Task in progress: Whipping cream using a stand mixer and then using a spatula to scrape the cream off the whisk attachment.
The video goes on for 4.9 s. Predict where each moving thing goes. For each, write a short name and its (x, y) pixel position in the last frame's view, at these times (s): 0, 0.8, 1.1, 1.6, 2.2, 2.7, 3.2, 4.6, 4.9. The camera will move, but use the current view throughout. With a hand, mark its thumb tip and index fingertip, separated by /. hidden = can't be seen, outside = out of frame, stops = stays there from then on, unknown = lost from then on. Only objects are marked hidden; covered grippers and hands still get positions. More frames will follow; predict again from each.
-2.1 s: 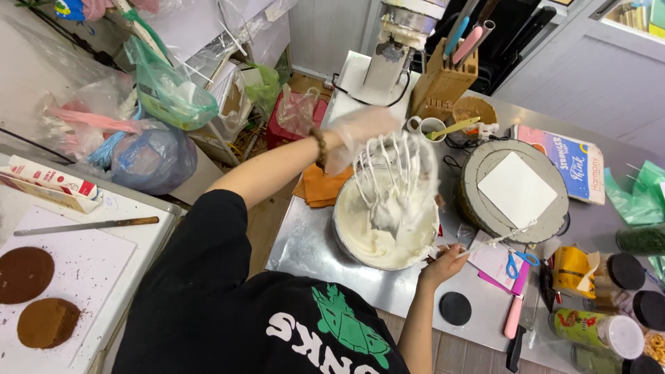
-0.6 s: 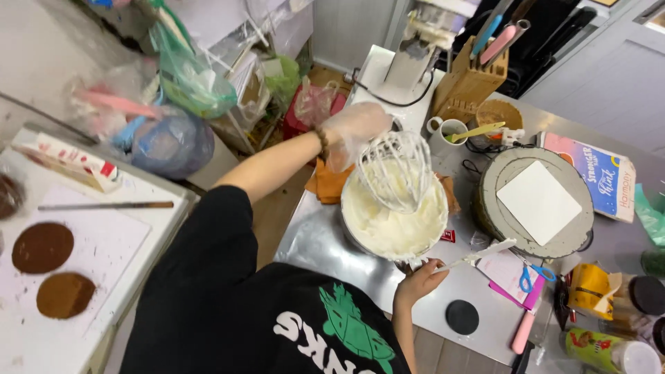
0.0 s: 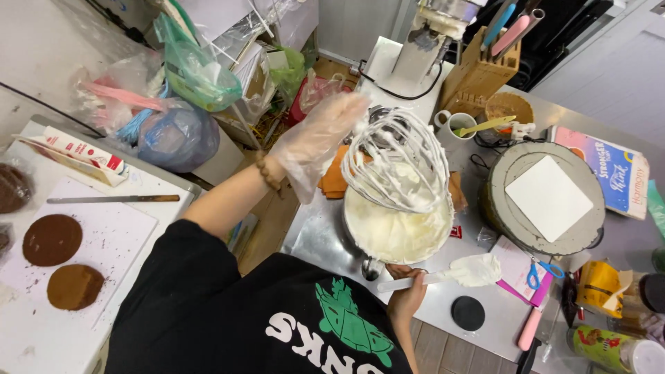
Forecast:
wire whisk attachment: (395, 159) (362, 172) (373, 167) (384, 149) (391, 163) (387, 156) (361, 179) (373, 159) (383, 158)
white spatula: (457, 273) (358, 242) (374, 246) (420, 272) (425, 273) (428, 273) stops
steel mixing bowl of cream: (399, 216) (390, 205) stops
left hand: (366, 108)/(370, 102) (321, 125)/(327, 129) (326, 131)/(332, 126) (345, 116)/(345, 114) (359, 129)/(362, 125) (357, 106)/(359, 103) (354, 127)/(350, 120) (341, 121)/(354, 117) (359, 119)/(363, 115)
right hand: (421, 274)/(408, 276) (346, 257)/(341, 255) (356, 262)/(357, 244) (391, 280)/(396, 263) (398, 283)/(400, 268) (399, 284)/(400, 269) (401, 284)/(398, 270) stops

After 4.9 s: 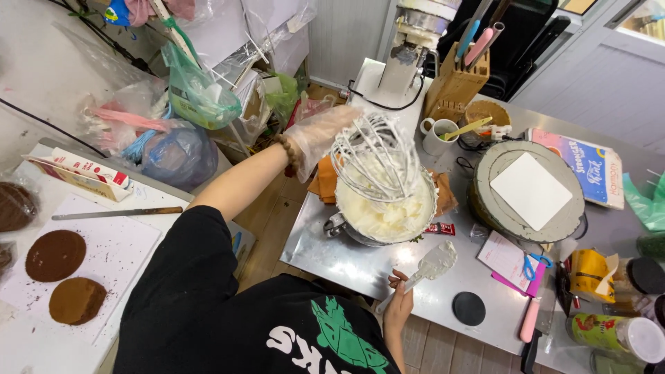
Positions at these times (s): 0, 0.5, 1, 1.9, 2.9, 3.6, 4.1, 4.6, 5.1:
wire whisk attachment: (375, 158) (366, 156) (363, 161) (372, 154) (366, 152) (367, 163) (402, 119) (448, 121) (450, 114)
white spatula: (429, 268) (428, 266) (429, 269) (426, 267) (427, 266) (428, 264) (423, 239) (414, 197) (416, 188)
left hand: (351, 123)/(354, 119) (341, 141)/(354, 125) (345, 117)/(352, 110) (346, 115)/(354, 114) (352, 102)/(343, 119) (355, 112)/(347, 127) (361, 107)/(370, 113) (389, 161)/(396, 149) (392, 161)/(404, 145)
right hand: (403, 282)/(394, 271) (404, 284)/(394, 275) (403, 285)/(394, 274) (401, 283)/(391, 274) (403, 282)/(393, 273) (403, 280)/(393, 271) (413, 275)/(413, 268) (406, 235)/(392, 238) (409, 227)/(398, 236)

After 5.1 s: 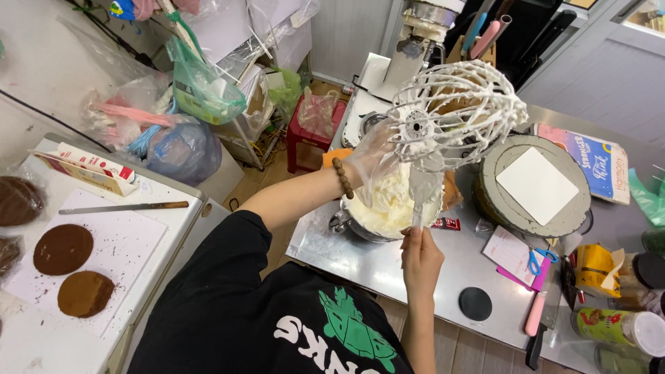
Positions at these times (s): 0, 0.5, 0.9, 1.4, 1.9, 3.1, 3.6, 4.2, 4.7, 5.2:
wire whisk attachment: (457, 114) (435, 86) (386, 78) (393, 97) (454, 183) (440, 180) (403, 143) (403, 195) (405, 202) (401, 200)
white spatula: (423, 189) (446, 219) (421, 281) (418, 278) (437, 206) (429, 186) (480, 227) (472, 211) (467, 212) (471, 221)
left hand: (398, 161)/(410, 146) (381, 129)/(387, 119) (358, 125)/(363, 116) (342, 109)/(353, 102) (398, 153)/(399, 129) (394, 136)/(393, 135) (400, 123)/(388, 115) (437, 179)/(425, 149) (441, 159)/(425, 149) (427, 158)/(411, 152)
right hand: (416, 228)/(404, 236) (438, 260)/(421, 256) (435, 329)/(439, 302) (431, 315)/(441, 294) (432, 247)/(433, 240) (425, 227)/(411, 230) (476, 278)/(469, 283) (495, 257)/(495, 258) (496, 257)/(504, 264) (498, 265)/(499, 269)

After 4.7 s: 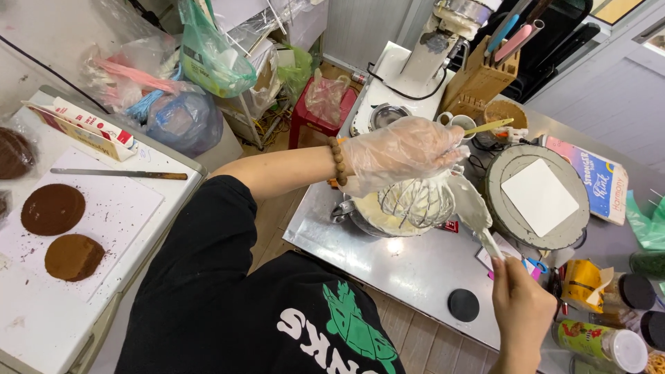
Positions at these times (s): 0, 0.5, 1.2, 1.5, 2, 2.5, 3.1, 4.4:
wire whisk attachment: (419, 195) (416, 194) (411, 197) (412, 192) (412, 177) (417, 167) (406, 173) (385, 87)
white spatula: (475, 213) (478, 221) (487, 220) (460, 211) (454, 209) (488, 194) (458, 174) (410, 247)
left hand: (462, 156)/(445, 144) (449, 154)/(431, 146) (444, 155)/(426, 149) (447, 149)/(426, 147) (435, 140)/(419, 131) (436, 137)/(423, 123) (440, 152)/(429, 132) (329, 60)/(336, 54)
right hand: (499, 259)/(506, 267) (501, 267)/(500, 271) (499, 261)/(489, 272) (480, 257)/(487, 259) (471, 258)/(475, 262) (497, 246)/(485, 246) (479, 218)/(471, 220) (419, 299)/(422, 276)

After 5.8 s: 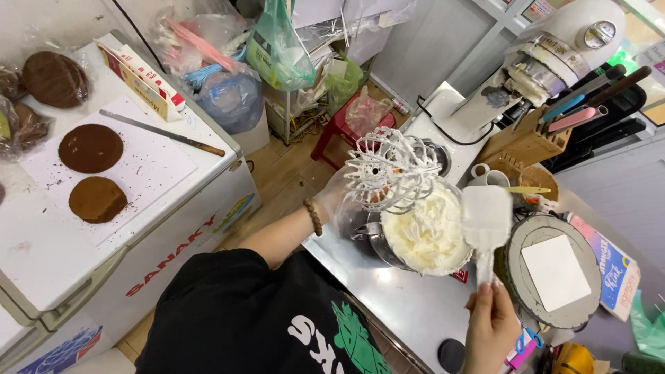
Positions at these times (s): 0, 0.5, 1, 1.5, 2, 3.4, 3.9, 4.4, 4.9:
wire whisk attachment: (391, 169) (387, 176) (367, 181) outside outside hidden hidden hidden hidden
white spatula: (485, 229) (494, 232) (420, 320) outside outside (561, 360) (515, 311) (506, 317) (508, 329)
left hand: (363, 175)/(368, 170) (368, 170)/(379, 164) (349, 197)/(351, 181) outside unknown
right hand: (485, 286)/(487, 274) (481, 283)/(474, 272) (420, 371)/(427, 352) outside outside outside (505, 359)/(509, 343) (495, 361)/(499, 348) outside/(502, 361)

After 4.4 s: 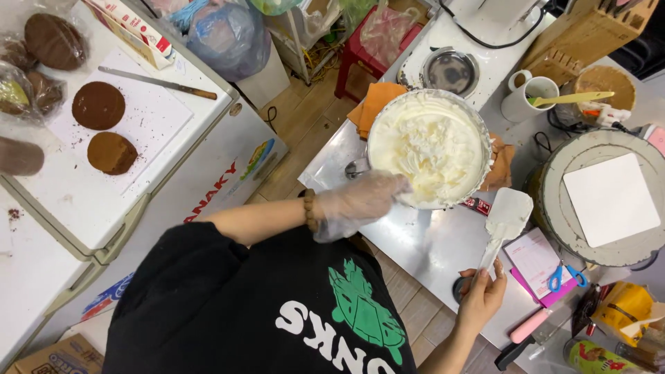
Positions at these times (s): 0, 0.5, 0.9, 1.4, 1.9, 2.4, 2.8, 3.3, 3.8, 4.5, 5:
white spatula: (504, 225) (505, 237) (499, 234) (509, 259) (515, 258) (497, 227) (507, 217) (444, 99) (472, 200) (470, 184) (466, 183)
steel mixing bowl of cream: (429, 149) (429, 149) (429, 149) (429, 149) (429, 149) (429, 149) (429, 149) (423, 149) (438, 162) (443, 177) (439, 180)
left hand: (397, 191)/(403, 192) (375, 215)/(393, 197) (404, 99)/(404, 87) (507, 141)/(495, 148) (429, 223)/(420, 223) (394, 217)/(414, 180) (368, 227)/(358, 212) (334, 144)/(330, 116) (365, 157)/(360, 138) (363, 170)/(349, 144) (364, 168)/(349, 144)
right hand: (484, 270)/(493, 258) (485, 282)/(494, 271) (482, 279)/(491, 267) (487, 301)/(498, 291) (493, 302)/(503, 290) (484, 275)/(494, 263) (498, 269)/(508, 256) (496, 102)/(468, 86) (515, 213)/(516, 214) (518, 233)/(509, 210) (496, 201)/(487, 188)

